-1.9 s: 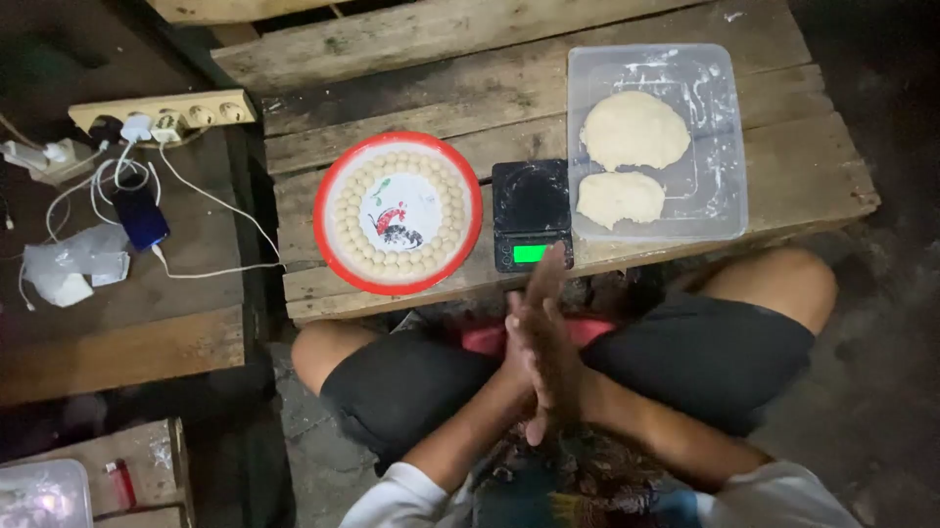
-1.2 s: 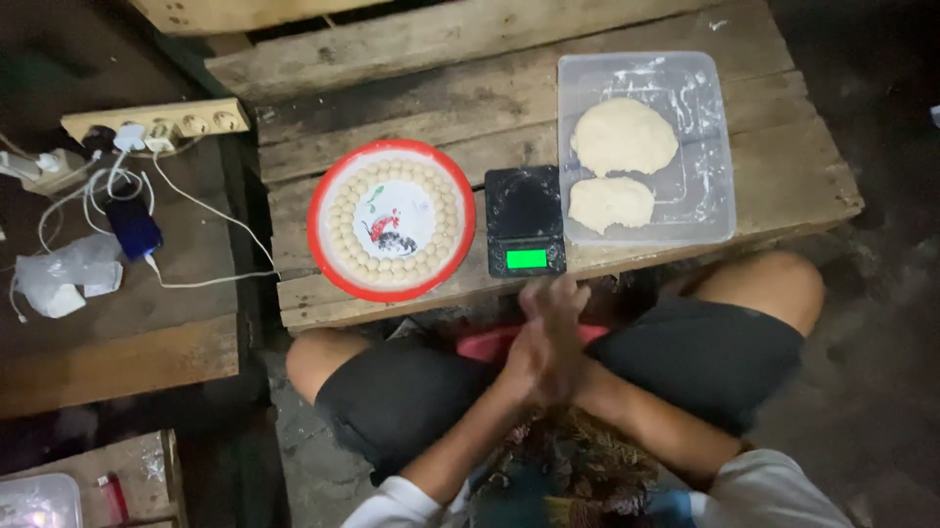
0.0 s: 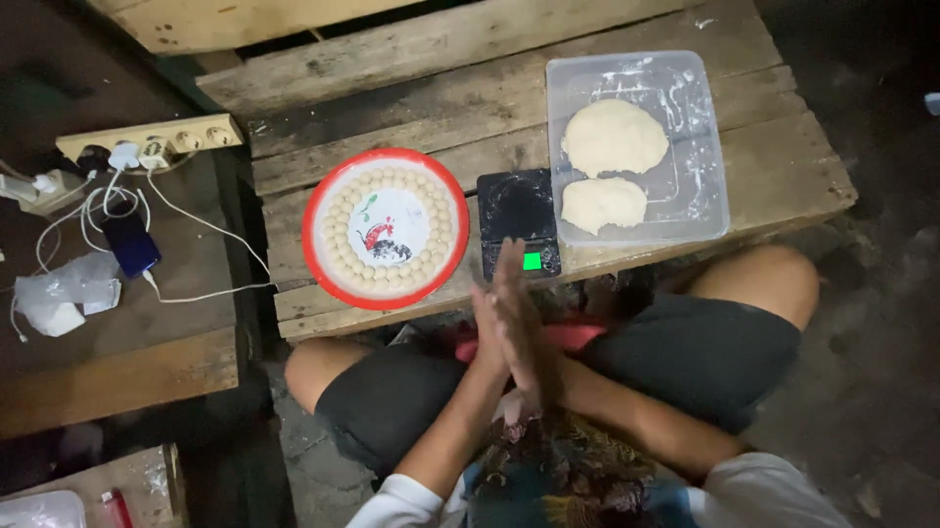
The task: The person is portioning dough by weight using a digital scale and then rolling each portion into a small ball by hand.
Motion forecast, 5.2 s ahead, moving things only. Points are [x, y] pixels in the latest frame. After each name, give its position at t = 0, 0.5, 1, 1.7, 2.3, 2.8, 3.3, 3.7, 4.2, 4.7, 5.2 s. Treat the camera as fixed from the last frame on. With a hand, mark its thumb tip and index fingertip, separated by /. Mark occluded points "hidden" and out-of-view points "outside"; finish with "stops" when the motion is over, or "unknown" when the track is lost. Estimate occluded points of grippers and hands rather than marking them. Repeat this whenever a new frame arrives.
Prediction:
smaller piece of dough: [604, 204] [604, 204] [604, 204] [604, 204] [604, 204] [604, 204] [604, 204] [604, 204] [604, 204] [607, 205] [589, 217]
left hand: [491, 289]/[526, 255] [517, 315]/[528, 278] [527, 303]/[539, 291] [362, 277]/[356, 266] [342, 209]/[333, 204] [365, 212]/[336, 193] [365, 218]/[335, 194] [376, 208]/[334, 183] [612, 337]/[616, 285] [639, 318]/[620, 275] [632, 320]/[621, 263]
right hand: [512, 382]/[510, 284] [517, 306]/[526, 270] [517, 339]/[521, 257] [688, 235]/[690, 212] [664, 236]/[674, 216] [665, 237]/[673, 220] [665, 237]/[675, 220] [666, 238]/[674, 221] [629, 223]/[655, 202] [560, 218]/[563, 193] [578, 225]/[589, 212]

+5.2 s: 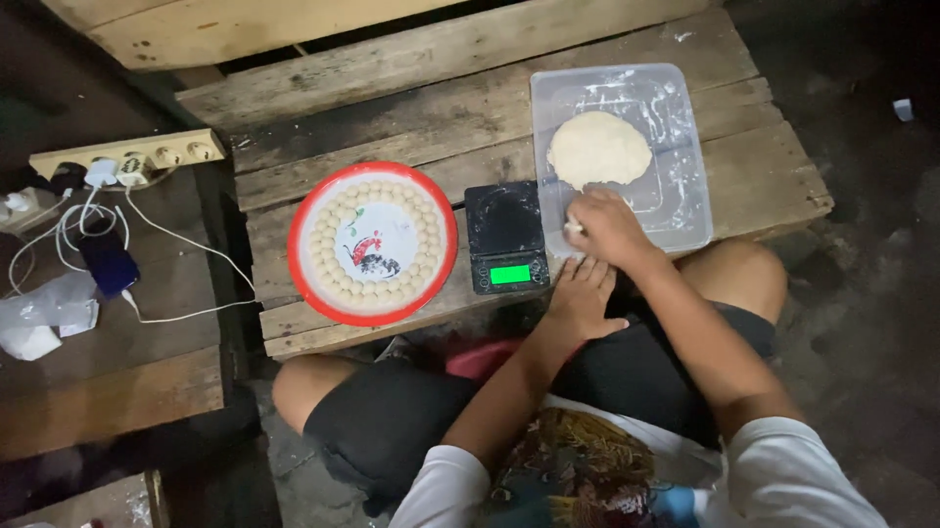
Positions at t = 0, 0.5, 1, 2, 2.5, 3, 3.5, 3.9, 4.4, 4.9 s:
smaller piece of dough: [582, 226] [601, 217] [599, 223] [647, 204] [636, 198] [670, 197] [667, 193] [677, 140] [668, 193] [663, 119]
left hand: [626, 326]/[613, 269] [622, 329]/[611, 268] [620, 328]/[613, 265] [619, 328]/[613, 263] [622, 328]/[614, 261] [637, 290]/[621, 250] [640, 248]/[626, 257] [640, 244]/[630, 255] [650, 271]/[633, 257] [650, 265]/[630, 253]
right hand: [570, 232]/[580, 220] [595, 209]/[617, 208] [590, 214]/[589, 208] [643, 200]/[674, 183] [618, 212]/[652, 188] [648, 218]/[674, 190] [656, 214]/[680, 184] [649, 81]/[663, 61] [667, 198]/[690, 180] [661, 127]/[683, 111]

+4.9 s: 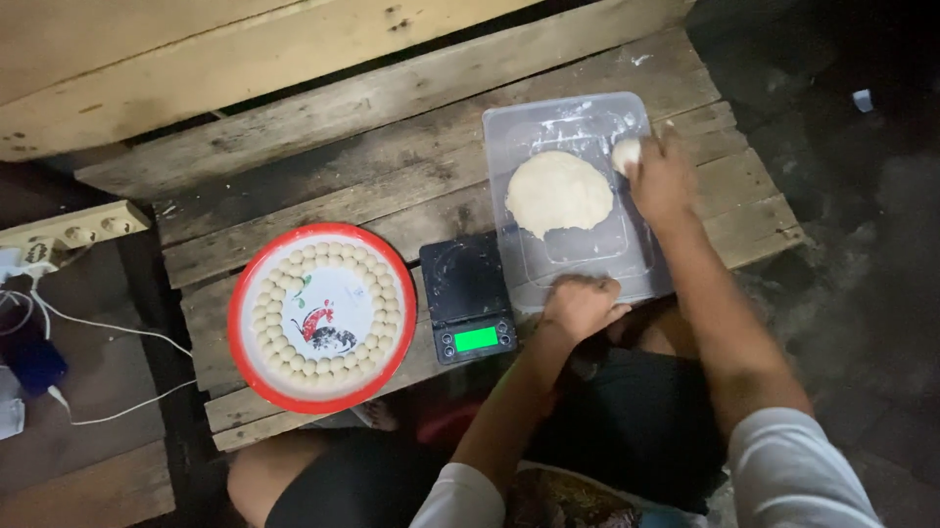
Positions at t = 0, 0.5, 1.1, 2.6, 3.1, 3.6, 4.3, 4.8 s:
smaller piece of dough: [627, 155] [568, 114] [538, 117] [639, 144] [638, 164] [611, 271] [627, 256] [542, 355]
clear plastic container: [577, 201] [577, 195] [582, 200] [588, 202] [584, 204] [573, 214] [590, 230] [590, 230]
left hand: [625, 307]/[604, 295] [607, 292]/[602, 306] [603, 310]/[594, 311] [619, 310]/[603, 292] [616, 311]/[602, 296] [603, 312]/[588, 304] [593, 310]/[575, 305] [564, 364]/[533, 347]
right hand: [626, 162]/[647, 143] [532, 130]/[537, 103] [536, 118]/[538, 89] [624, 165]/[644, 134] [627, 181]/[642, 144] [613, 283]/[620, 250] [626, 238]/[635, 232] [522, 346]/[533, 326]

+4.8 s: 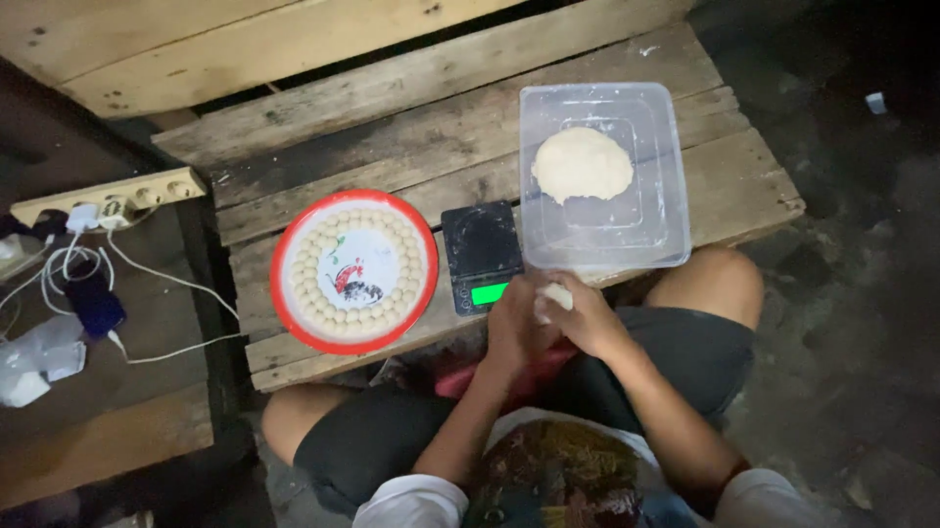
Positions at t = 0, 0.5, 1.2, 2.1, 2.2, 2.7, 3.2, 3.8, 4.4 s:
smaller piece of dough: [554, 299] [534, 307] [540, 330] [516, 322] [507, 316] [525, 340] [524, 341] [500, 330] [504, 327]
left hand: [573, 299]/[545, 288] [524, 298]/[516, 299] [551, 318]/[528, 290] [528, 329]/[499, 292] [518, 322]/[506, 307] [529, 361]/[523, 334] [518, 345]/[509, 324] [496, 307]/[499, 316] [502, 327]/[496, 322]
right hand: [535, 293]/[546, 279] [539, 281]/[531, 286] [555, 300]/[531, 317] [516, 336]/[513, 330] [518, 333]/[516, 324] [526, 315]/[533, 311] [521, 314]/[525, 324] [497, 303]/[497, 299] [505, 328]/[509, 311]

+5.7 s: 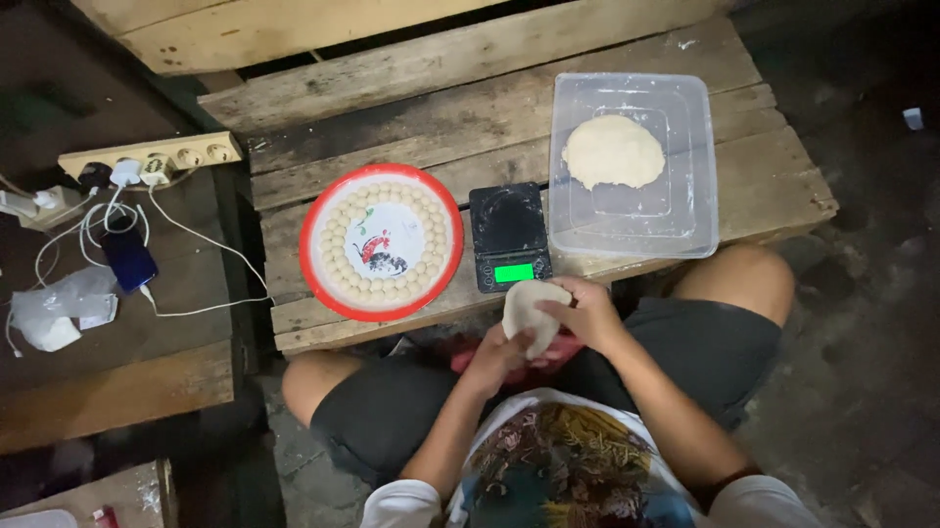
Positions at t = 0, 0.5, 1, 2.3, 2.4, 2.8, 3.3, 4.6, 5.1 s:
smaller piece of dough: [533, 314] [507, 317] [550, 315] [520, 322] [520, 330] [502, 331] [495, 331] [495, 337] [506, 327]
left hand: [539, 330]/[544, 325] [507, 310]/[496, 296] [520, 315]/[517, 310] [527, 326]/[518, 318] [523, 328]/[513, 326] [507, 325]/[494, 323] [483, 317]/[483, 314] [483, 319]/[485, 316] [492, 311]/[496, 308]
right hand: [543, 306]/[542, 289] [523, 335]/[516, 313] [534, 309]/[525, 293] [536, 340]/[528, 305] [540, 342]/[535, 313] [630, 310]/[650, 309] [639, 314]/[652, 312] [596, 299]/[611, 261] [562, 302]/[557, 279]

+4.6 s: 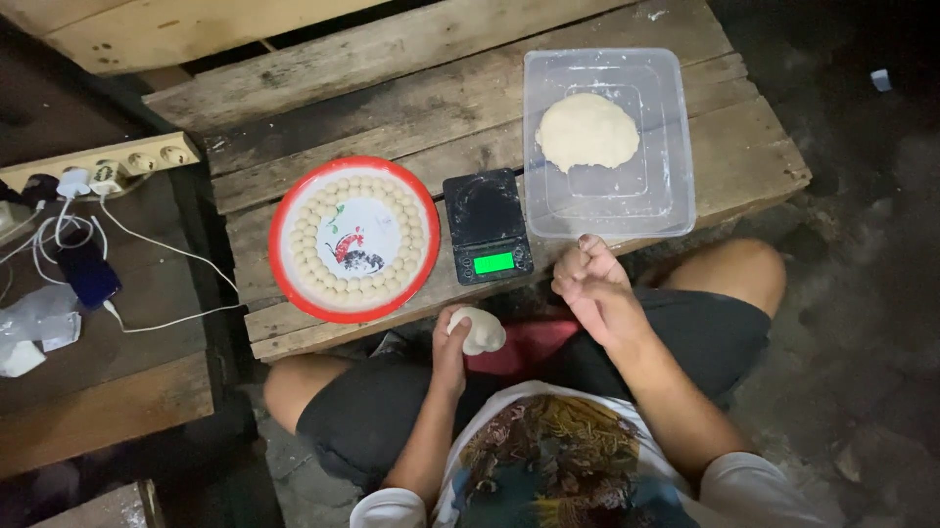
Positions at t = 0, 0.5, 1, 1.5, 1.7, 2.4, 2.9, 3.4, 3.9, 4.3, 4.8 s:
smaller piece of dough: [477, 330] [487, 319] [506, 321] [514, 316] [531, 324] [534, 312] [525, 312] [520, 307] [524, 282] [529, 318] [519, 301]
left hand: [464, 313]/[466, 310] [472, 305]/[476, 301] [507, 309]/[493, 306] [507, 320]/[498, 310] [520, 330]/[516, 315] [522, 309]/[520, 303] [512, 273]/[513, 286] [487, 280]/[489, 291] [529, 289]/[511, 285] [530, 321]/[516, 314] [513, 298]/[516, 297]
right hand: [573, 287]/[585, 248] [540, 292]/[535, 269] [512, 324]/[515, 321] [523, 320]/[525, 293] [541, 328]/[535, 306] [524, 294]/[536, 273] [537, 254]/[532, 288] [516, 310]/[521, 298] [546, 287]/[556, 268] [521, 293]/[520, 286] [536, 269]/[523, 273]

